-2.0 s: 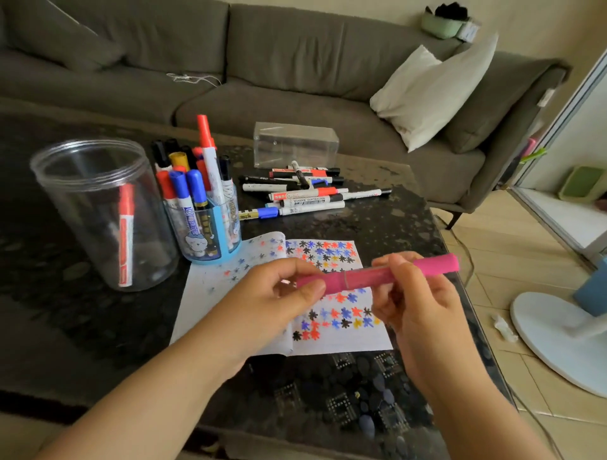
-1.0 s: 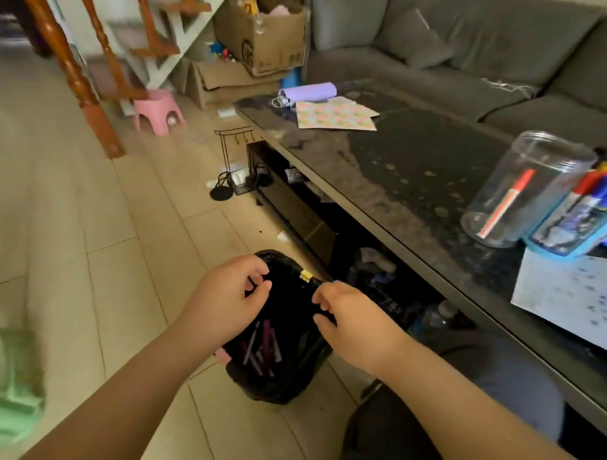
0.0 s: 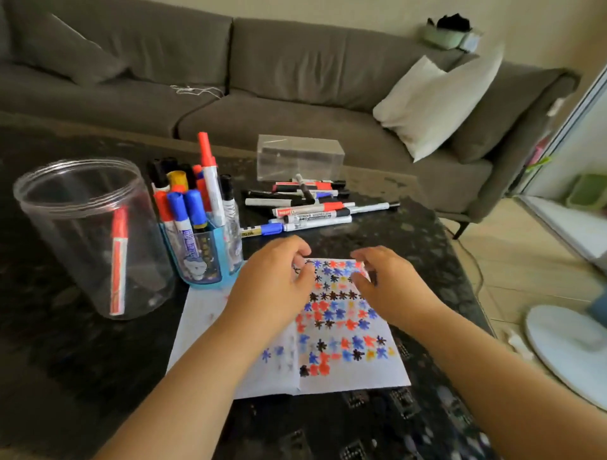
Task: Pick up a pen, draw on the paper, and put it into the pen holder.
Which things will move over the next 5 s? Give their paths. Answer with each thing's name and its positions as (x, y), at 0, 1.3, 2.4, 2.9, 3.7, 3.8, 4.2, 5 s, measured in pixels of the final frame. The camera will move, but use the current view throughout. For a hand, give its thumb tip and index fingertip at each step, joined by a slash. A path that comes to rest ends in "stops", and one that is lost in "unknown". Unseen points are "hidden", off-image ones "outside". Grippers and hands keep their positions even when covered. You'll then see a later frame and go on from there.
white marker with red cap: hidden (389, 373) (409, 346) (400, 363) (398, 364) (399, 363) (409, 355) (429, 302)
left hand: (310, 261)/(314, 248) (368, 292)/(397, 309) (332, 336)/(329, 323) (335, 345)/(332, 336) (336, 343)/(331, 337) (337, 344)/(332, 336) (336, 343)/(331, 335) (355, 316)/(365, 316)
right hand: (349, 268)/(347, 245) (376, 314)/(352, 344) (374, 317)/(361, 349) (344, 352)/(356, 371) (342, 359)/(355, 376) (343, 360)/(356, 378) (352, 347)/(365, 363) (390, 278)/(420, 313)

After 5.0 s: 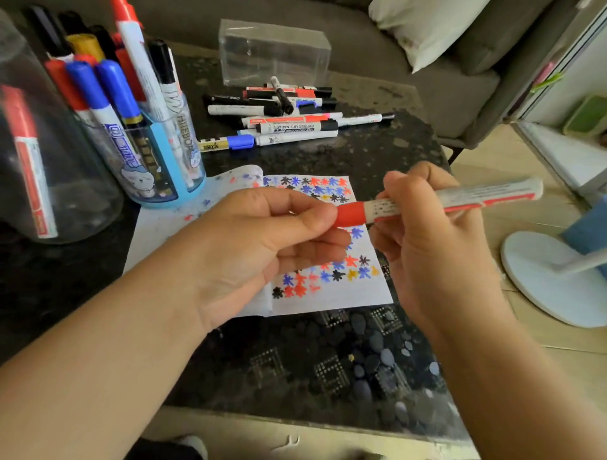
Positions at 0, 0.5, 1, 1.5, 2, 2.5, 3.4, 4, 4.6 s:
white marker with red cap: (432, 202) (365, 192) (205, 210) hidden hidden hidden hidden hidden hidden
thick whiteboard marker with black cap: (297, 127) (297, 127) (297, 127) (297, 127) (297, 127) (297, 127) (306, 131) (356, 286) (362, 295)
left hand: (334, 223)/(347, 224) (285, 197)/(293, 198) (121, 144)/(122, 130) unknown
right hand: (382, 177)/(418, 218) (355, 161)/(356, 202) (243, 200)/(214, 181) unknown

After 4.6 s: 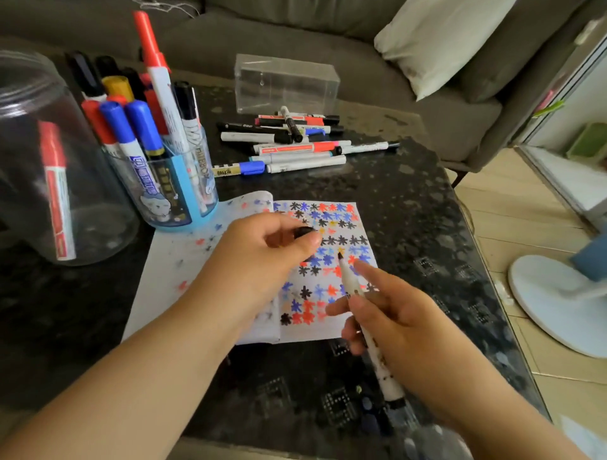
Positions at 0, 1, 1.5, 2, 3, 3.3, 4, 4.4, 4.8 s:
thick whiteboard marker with black cap: (371, 327) (405, 320) (405, 322) (409, 321) (464, 283) (453, 250) hidden hidden hidden
left hand: (325, 231)/(319, 229) (322, 297)/(316, 286) (323, 297)/(315, 288) (321, 287)/(317, 276) (354, 291)/(366, 285) (342, 221)/(363, 210) unknown
right hand: (344, 290)/(334, 268) (343, 310)/(354, 325) (343, 305)/(359, 326) (342, 310)/(358, 328) (403, 252)/(428, 292) (372, 251)/(381, 227) unknown

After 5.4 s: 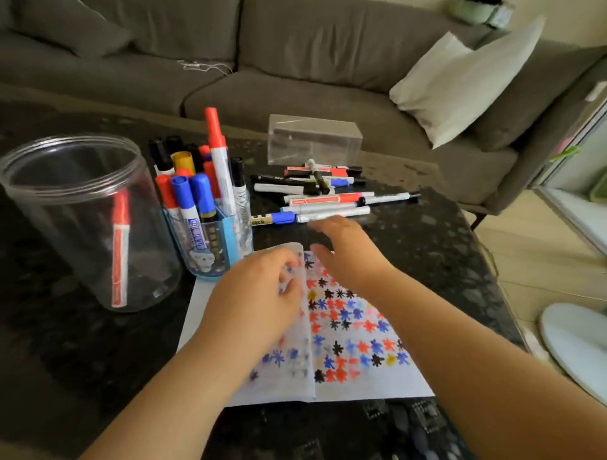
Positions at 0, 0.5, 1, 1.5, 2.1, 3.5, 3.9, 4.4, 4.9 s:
white and gold marker with blue cap: (268, 219) (266, 215) (406, 300) (414, 408) (390, 343) (465, 362) (461, 369) (430, 384) (435, 390)
left hand: (301, 269)/(306, 255) (296, 258)/(298, 250) (355, 282)/(357, 287) (392, 306)/(418, 322) (384, 302)/(400, 324) (355, 347)/(351, 334) (361, 350)/(359, 332) (364, 364)/(359, 346) (363, 363)/(358, 343)
right hand: (312, 239)/(306, 213) (273, 214)/(274, 202) (407, 258)/(391, 264) (408, 324)/(368, 354) (382, 328)/(386, 378) (407, 385)/(409, 361) (418, 340)/(400, 355) (378, 370)/(395, 385) (381, 374)/(397, 391)

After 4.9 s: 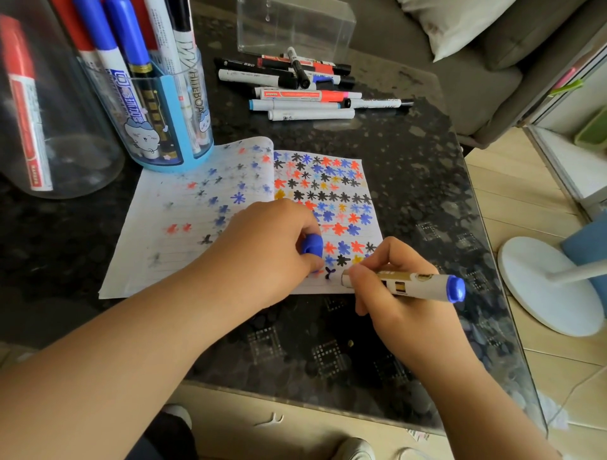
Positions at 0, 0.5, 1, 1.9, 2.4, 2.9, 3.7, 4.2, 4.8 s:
white and gold marker with blue cap: (400, 284) (405, 280) (470, 235) (273, 182) outside outside (24, 113) stops
slim black and white marker: (297, 67) (297, 67) (297, 67) (297, 67) (297, 67) (297, 67) (297, 67) (297, 64) (382, 156)
left hand: (329, 259)/(326, 239) (329, 256)/(328, 239) (327, 205)/(337, 191) (202, 155)/(214, 155) unknown
right hand: (347, 267)/(361, 283) (354, 264)/(369, 280) (468, 200)/(457, 229) (340, 143)/(308, 185) outside outside (316, 126)/(319, 107) (304, 75)/(297, 74) (416, 114)/(416, 115)

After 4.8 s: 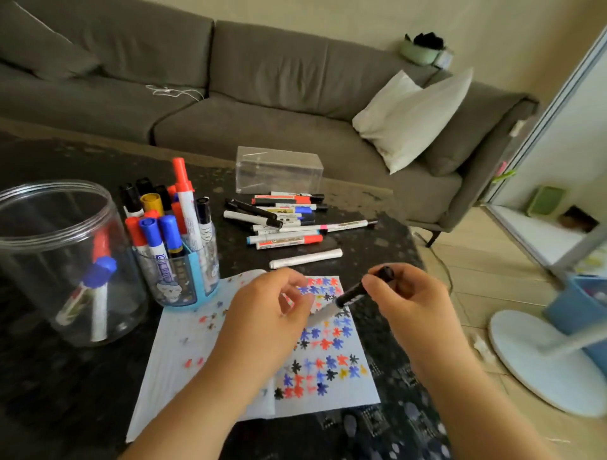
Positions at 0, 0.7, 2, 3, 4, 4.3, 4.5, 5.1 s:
slim black and white marker: (346, 298) (380, 399) (404, 393) (403, 390) (408, 354) (388, 346) (351, 371) hidden
left hand: (313, 288)/(316, 276) (368, 307)/(390, 318) (320, 380)/(318, 368) (321, 383)/(318, 364) (343, 355)/(351, 347) (325, 315)/(324, 287) (290, 301)/(283, 274) unknown
right hand: (363, 272)/(364, 271) (369, 319)/(348, 339) (341, 375)/(343, 390) (345, 382)/(357, 399) (377, 331)/(391, 365) (354, 335)/(342, 335) (305, 374)/(308, 335) unknown

